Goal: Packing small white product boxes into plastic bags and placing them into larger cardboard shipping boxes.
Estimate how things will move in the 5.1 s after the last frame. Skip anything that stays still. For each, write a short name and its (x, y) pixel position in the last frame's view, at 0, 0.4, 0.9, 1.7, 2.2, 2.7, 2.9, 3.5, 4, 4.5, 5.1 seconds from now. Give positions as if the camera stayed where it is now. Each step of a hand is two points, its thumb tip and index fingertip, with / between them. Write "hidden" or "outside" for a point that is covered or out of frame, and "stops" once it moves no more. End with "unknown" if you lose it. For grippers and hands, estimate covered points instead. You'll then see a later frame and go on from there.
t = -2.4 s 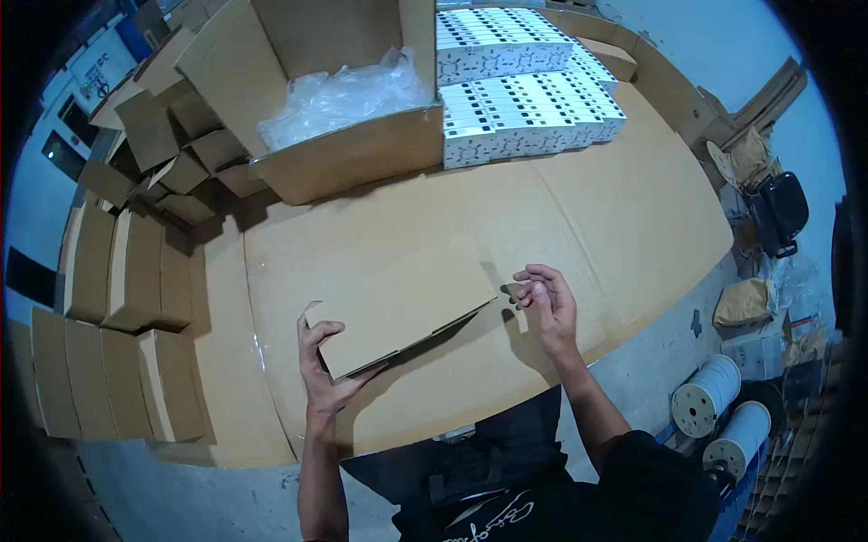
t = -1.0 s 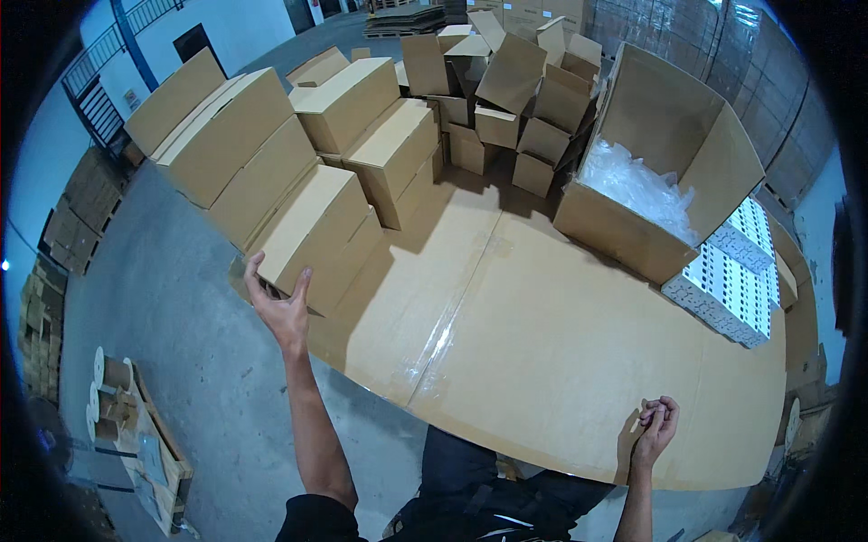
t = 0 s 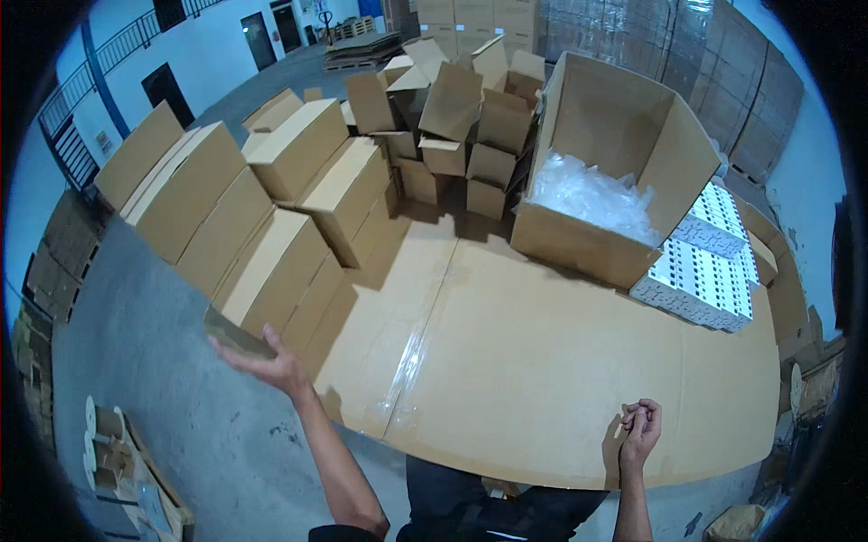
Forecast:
open brown cardboard box: (370, 103) (370, 103) (380, 104) outside (461, 122) (518, 397) (514, 408) (487, 330) (471, 275) (466, 268) (477, 270)
left hand: (266, 320)/(219, 333) (346, 195)/(326, 167) (370, 103)/(377, 77) (314, 18)/(313, 22) (329, 169)/(342, 147) (441, 355)/(462, 352) (466, 352)/(486, 341) (470, 423)/(458, 381) (485, 343)/(439, 308) (482, 332)/(442, 304) (490, 333)/(452, 302)
right hand: (643, 408)/(640, 402) (636, 411)/(635, 405) (624, 414)/(629, 410) (628, 414)/(629, 407) (649, 397)/(649, 380) (601, 369)/(593, 362) (574, 404)/(572, 399) (517, 351)/(529, 346) (503, 290)/(515, 288) (502, 279)/(513, 281) (521, 269)/(516, 279)

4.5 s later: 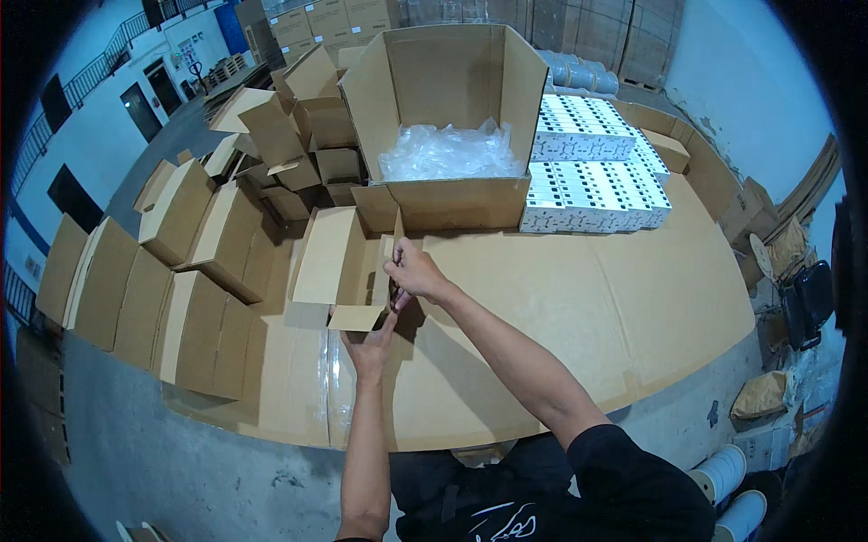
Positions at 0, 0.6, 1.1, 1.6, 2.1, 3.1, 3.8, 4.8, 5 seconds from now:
small white product box: hidden hidden hidden hidden (676, 180) (685, 209) (582, 248) (487, 245) (487, 245)
left hand: (392, 317)/(347, 305) (399, 315)/(356, 299) (423, 361)/(390, 339) (479, 309)/(478, 284) (481, 291)/(484, 269) (486, 290)/(490, 270) (481, 273)/(481, 261) (463, 262)/(459, 245) (465, 266)/(460, 247)
right hand: (386, 262)/(398, 261) (402, 247)/(405, 257) (429, 255)/(437, 271) (565, 231)/(568, 228) (675, 183)/(672, 171) (686, 217)/(688, 207) (586, 255)/(588, 243) (499, 259)/(513, 247) (501, 263)/(513, 246)

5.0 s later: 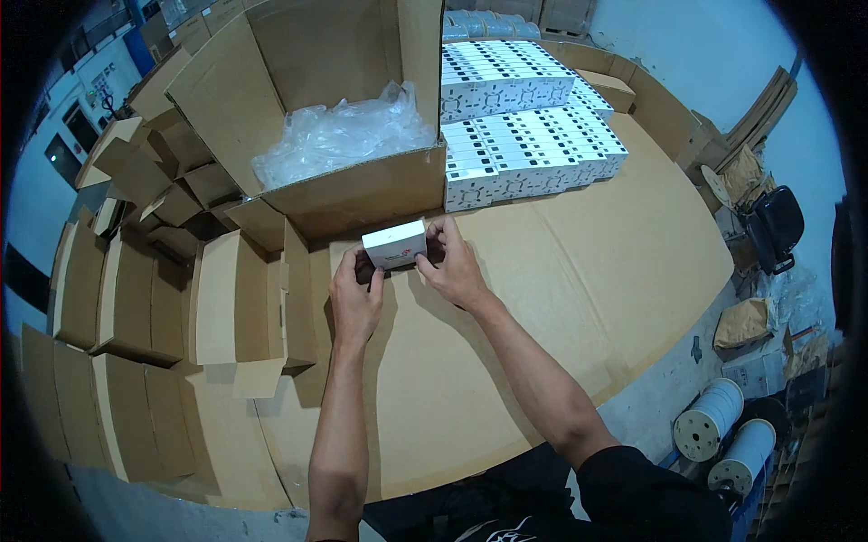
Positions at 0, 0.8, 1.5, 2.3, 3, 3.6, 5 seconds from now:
clear plastic bag: hidden (346, 122) (335, 62) (406, 293) (403, 279) (398, 289) (391, 298)
left hand: (379, 271)/(368, 249) (349, 124)/(351, 106) (326, 71)/(325, 70) (396, 295)/(386, 287) (367, 294)/(368, 283) (351, 291)/(357, 288) (334, 296)/(342, 287)
right hand: (422, 257)/(433, 234) (449, 252)/(449, 233) (448, 249)/(449, 232) (425, 275)/(428, 274) (443, 254)/(443, 258) (440, 260)/(441, 264) (425, 275)/(427, 288)

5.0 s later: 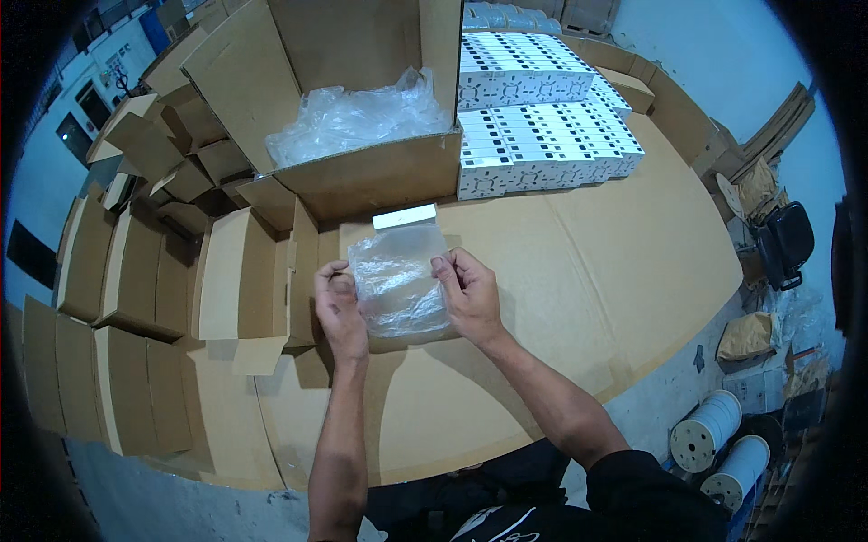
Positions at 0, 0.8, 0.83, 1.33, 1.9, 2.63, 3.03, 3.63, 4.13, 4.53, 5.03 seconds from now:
small white product box: (406, 222) (406, 222) (406, 222) (406, 222) (406, 222) (406, 222) (406, 222) (407, 225) (412, 218) (418, 184) (406, 213)
left hand: (342, 277)/(352, 269) (424, 295)/(412, 278) (424, 294)/(412, 277) (418, 294)/(408, 277) (421, 299)/(404, 276) (430, 313)/(417, 289) (436, 311)/(418, 281) (418, 303)/(394, 267) (415, 310)/(393, 267) stops
right hand: (436, 262)/(437, 275) (412, 264)/(405, 241) (412, 264)/(407, 243) (413, 276)/(412, 263) (400, 272)/(403, 267) (400, 289)/(388, 264) (395, 284)/(399, 274) (448, 221)/(438, 197) (437, 219)/(437, 199) (454, 201)/(463, 194) (445, 213)/(453, 205)

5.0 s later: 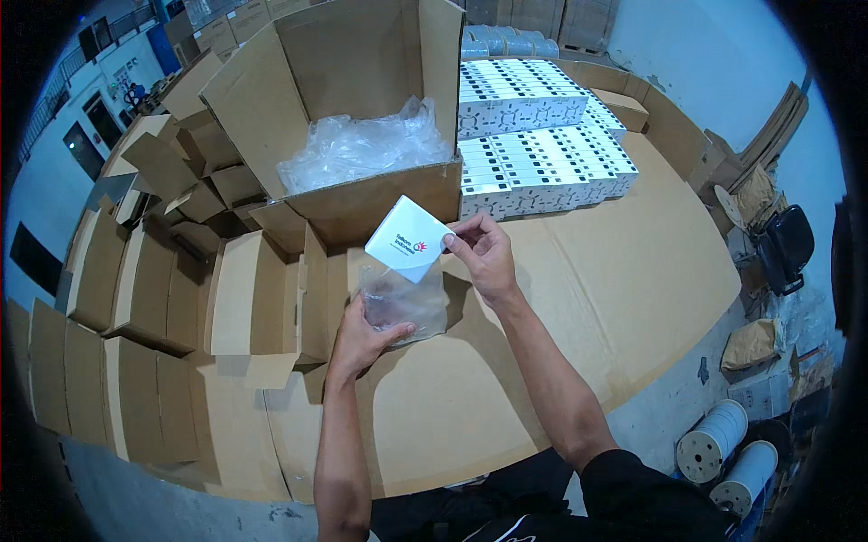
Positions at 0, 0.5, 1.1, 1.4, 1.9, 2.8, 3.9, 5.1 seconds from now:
small white product box: (410, 238) (410, 259) (406, 282) (388, 265) (391, 268) (394, 278) (403, 288) (403, 285)
clear plastic bag: (404, 301) (407, 305) (412, 312) (403, 294) (403, 293) (392, 272) (398, 281) (400, 281)
left hand: (415, 328)/(393, 289) (416, 328)/(396, 288) (393, 296)/(392, 288) (377, 279)/(375, 270) (355, 271)/(361, 265) (342, 267)/(344, 262) (374, 276)/(366, 282) (374, 279)/(351, 271)
right hand: (446, 238)/(453, 231) (441, 249)/(448, 241) (427, 259)/(431, 249) (424, 262)/(428, 257) (422, 260)/(421, 258) (429, 251)/(429, 244) (420, 273)/(427, 272) (422, 285)/(411, 266)

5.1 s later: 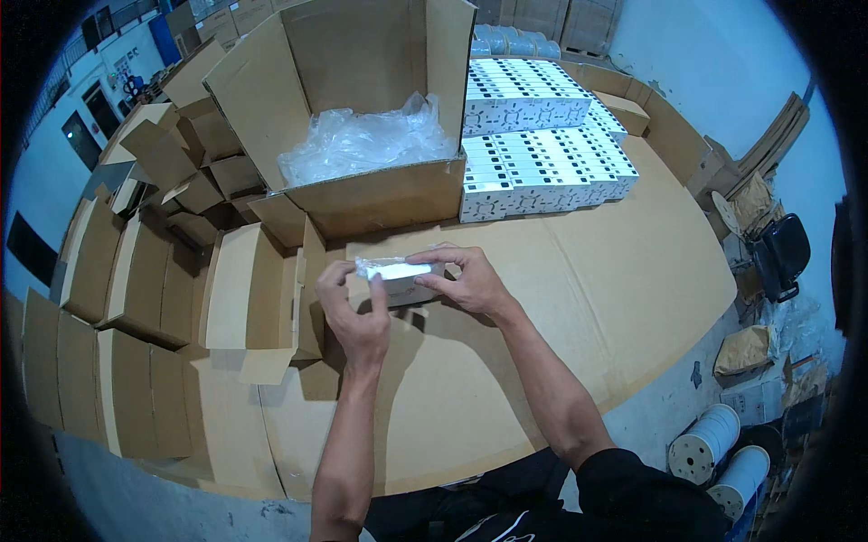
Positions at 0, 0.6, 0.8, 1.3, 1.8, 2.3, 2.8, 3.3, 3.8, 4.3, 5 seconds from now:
small white product box: (403, 282) (406, 284) (400, 285) (392, 276) (290, 209) (287, 218) (286, 232) (291, 235) (280, 230) stops
clear plastic bag: (400, 278) (405, 283) (400, 285) (389, 276) (287, 210) (284, 218) (283, 232) (288, 234) (280, 229) stops
small white product box: hidden hidden hidden hidden hidden hidden hidden hidden (622, 135) (622, 135) (609, 148)
left hand: (372, 275)/(349, 266) (402, 285)/(388, 265) (402, 287)/(393, 270) (398, 351)/(360, 313) (400, 428)/(374, 393) (398, 427)/(374, 394) (398, 426)/(374, 393) (398, 424)/(375, 389) (413, 349)/(403, 316) (422, 287)/(420, 262) (429, 283)/(429, 259)
right hand: (421, 282)/(411, 262) (424, 281)/(416, 261) (424, 282)/(413, 264) (420, 271)/(414, 256) (325, 212)/(323, 192) (312, 213)/(306, 198) (306, 229)/(302, 216) (302, 237)/(309, 220) (440, 226)/(437, 225) (620, 136)/(614, 127) (619, 157)/(615, 141)

